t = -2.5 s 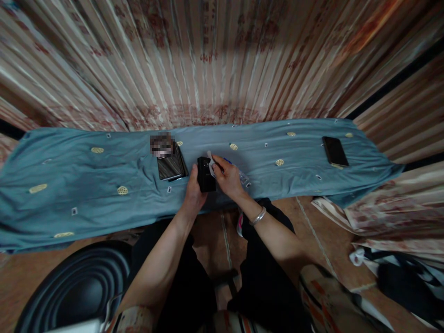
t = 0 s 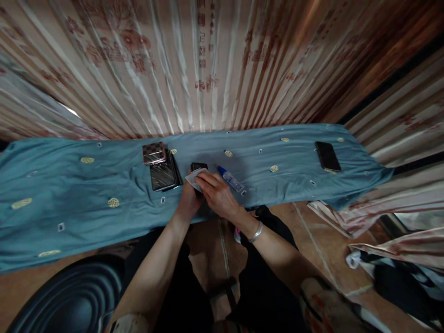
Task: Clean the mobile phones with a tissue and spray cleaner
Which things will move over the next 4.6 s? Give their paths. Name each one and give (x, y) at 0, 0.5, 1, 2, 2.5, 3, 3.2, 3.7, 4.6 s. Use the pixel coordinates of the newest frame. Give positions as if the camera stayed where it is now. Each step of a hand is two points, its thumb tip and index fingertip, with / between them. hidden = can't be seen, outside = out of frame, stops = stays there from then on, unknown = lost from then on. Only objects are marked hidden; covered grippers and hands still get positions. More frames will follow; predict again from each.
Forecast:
black flip phone: (199, 174) (207, 186) (205, 186) (201, 178) (207, 184) (209, 185) (210, 184) (201, 179) (190, 177)
white tissue: (194, 179) (202, 171) (200, 170) (197, 173) (208, 171) (212, 172) (216, 172) (207, 171) (198, 185)
left hand: (195, 172)/(200, 173) (199, 175)/(208, 172) (199, 174)/(206, 171) (197, 174)/(202, 172) (204, 173)/(209, 183) (209, 173)/(211, 184) (208, 172)/(211, 183) (192, 170)/(204, 167) (182, 168)/(195, 170)
right hand: (201, 187)/(191, 179) (210, 177)/(199, 167) (210, 180)/(199, 167) (205, 186)/(193, 175) (215, 175)/(204, 164) (219, 172)/(208, 167) (222, 172)/(211, 166) (213, 175)/(206, 165) (203, 190)/(195, 182)

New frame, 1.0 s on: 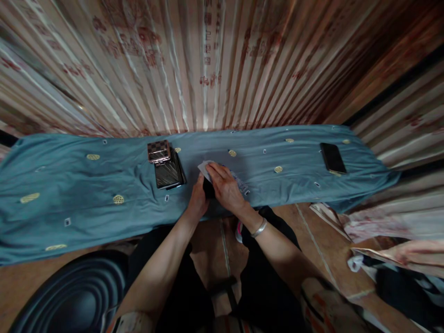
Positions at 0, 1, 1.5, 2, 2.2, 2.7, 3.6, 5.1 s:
black flip phone: (209, 185) (204, 177) (211, 184) (213, 184) (214, 183) (205, 178) (194, 176) (198, 172)
white tissue: (204, 169) (202, 172) (212, 171) (217, 171) (220, 171) (211, 170) (202, 184) (207, 179)
left hand: (203, 173)/(210, 170) (201, 173)/(206, 172) (208, 172)/(213, 182) (213, 172)/(214, 183) (212, 172)/(215, 182) (196, 169)/(208, 166) (186, 167)/(199, 169) (197, 166)/(201, 170)
right hand: (214, 179)/(203, 166) (209, 186)/(197, 174) (219, 175)/(209, 163) (223, 172)/(212, 166) (226, 171)/(215, 166) (217, 175)/(210, 164) (207, 189)/(199, 181) (211, 184)/(203, 174)

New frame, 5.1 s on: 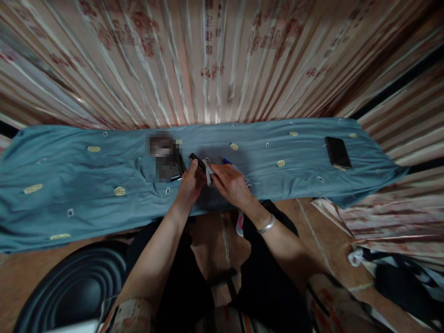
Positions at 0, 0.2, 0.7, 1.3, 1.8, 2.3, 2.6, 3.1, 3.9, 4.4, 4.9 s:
black flip phone: (199, 165) (200, 164) (203, 164) (198, 166) (206, 172) (204, 180) (194, 171) (188, 174) (181, 174) (177, 179) (188, 184)
white tissue: (207, 171) (210, 173) (220, 169) (208, 179) (211, 167) (203, 168) (193, 171) (191, 178) (187, 185) (173, 187) (188, 175)
left hand: (198, 159)/(202, 163) (198, 158)/(201, 163) (188, 156)/(197, 158) (193, 156)/(198, 159) (199, 164)/(208, 162) (203, 169)/(206, 167) (188, 162)/(195, 165) (188, 170)/(184, 169) (179, 170)/(174, 168) (172, 174)/(174, 168) (183, 174)/(187, 164)
right hand: (212, 176)/(204, 166) (214, 177)/(205, 163) (219, 171)/(213, 159) (211, 173)/(204, 167) (214, 168)/(209, 157) (209, 174)/(197, 160) (199, 187)/(182, 175) (192, 176)/(188, 164) (187, 184)/(182, 173) (179, 191)/(168, 174) (190, 176)/(183, 161)

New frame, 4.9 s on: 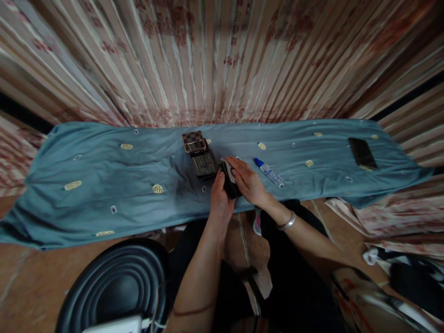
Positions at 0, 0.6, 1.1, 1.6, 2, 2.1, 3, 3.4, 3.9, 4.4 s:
black flip phone: (229, 180) (223, 173) (239, 178) (238, 174) (228, 171) (228, 171) (232, 176) (234, 178) (239, 181) (242, 180)
white tissue: (230, 171) (228, 183) (236, 168) (242, 166) (239, 177) (239, 177) (226, 176) (233, 161) (238, 167) (240, 164)
left hand: (223, 171)/(227, 161) (215, 170)/(223, 167) (234, 170)/(239, 165) (230, 167)/(236, 162) (220, 165)/(227, 161) (219, 165)/(226, 160) unknown
right hand: (233, 172)/(223, 158) (234, 186)/(220, 173) (242, 172)/(230, 158) (246, 170)/(236, 157) (245, 181)/(233, 166) (245, 183)/(233, 167) (232, 183)/(222, 166) (234, 169)/(228, 155) (241, 163)/(231, 162) (246, 165)/(241, 150)

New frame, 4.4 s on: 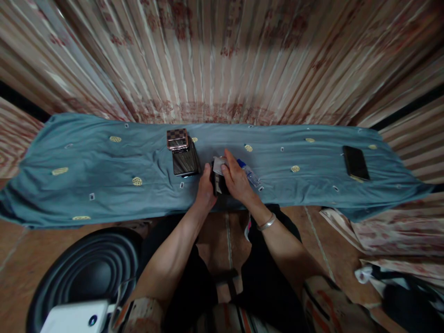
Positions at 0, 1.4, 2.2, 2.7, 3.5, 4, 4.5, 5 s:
black flip phone: (220, 180) (210, 168) (211, 170) (216, 172) (241, 177) (233, 178) (226, 174) (227, 175)
white tissue: (218, 165) (216, 176) (215, 176) (223, 168) (259, 146) (239, 149) (223, 164) (228, 157)
left hand: (207, 163)/(219, 161) (202, 159)/(214, 158) (206, 162)/(219, 161) (207, 160)/(217, 160) (237, 175)/(234, 168) (230, 173)/(230, 167) (220, 171)/(223, 163) (225, 174)/(225, 166)
right hand: (223, 166)/(221, 150) (219, 184)/(211, 177) (219, 184)/(212, 175) (228, 178)/(220, 167) (262, 149)/(254, 145) (243, 159)/(237, 148) (227, 170)/(220, 163) (233, 161)/(224, 151)

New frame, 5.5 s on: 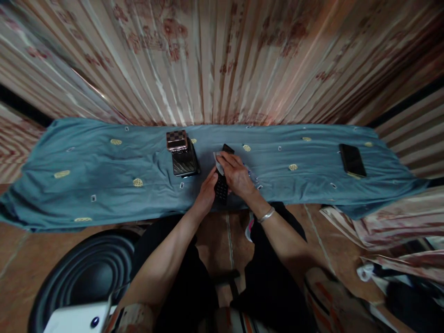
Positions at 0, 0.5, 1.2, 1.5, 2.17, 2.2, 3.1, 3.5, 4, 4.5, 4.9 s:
black flip phone: (223, 175) (222, 170) (214, 162) (216, 163) (213, 162) (214, 162) (214, 163) (213, 163) (212, 162) (203, 160) (213, 163)
white tissue: (219, 163) (227, 150) (219, 162) (216, 163) (214, 165) (214, 165) (210, 165) (205, 172) (206, 170) (199, 182) (208, 170)
left hand: (218, 172)/(221, 165) (217, 169)/(217, 164) (210, 163)/(212, 156) (209, 163)/(214, 157) (203, 163)/(209, 156) (204, 163)/(210, 157) (202, 161)/(213, 158) unknown
right hand: (223, 167)/(213, 157) (231, 154)/(226, 144) (224, 164)/(215, 160) (222, 168)/(211, 161) (220, 170)/(210, 165) (219, 170)/(209, 165) (216, 171)/(204, 163) (212, 179)/(197, 174) (214, 177)/(199, 169) (209, 189)/(193, 184) (215, 177)/(202, 166)

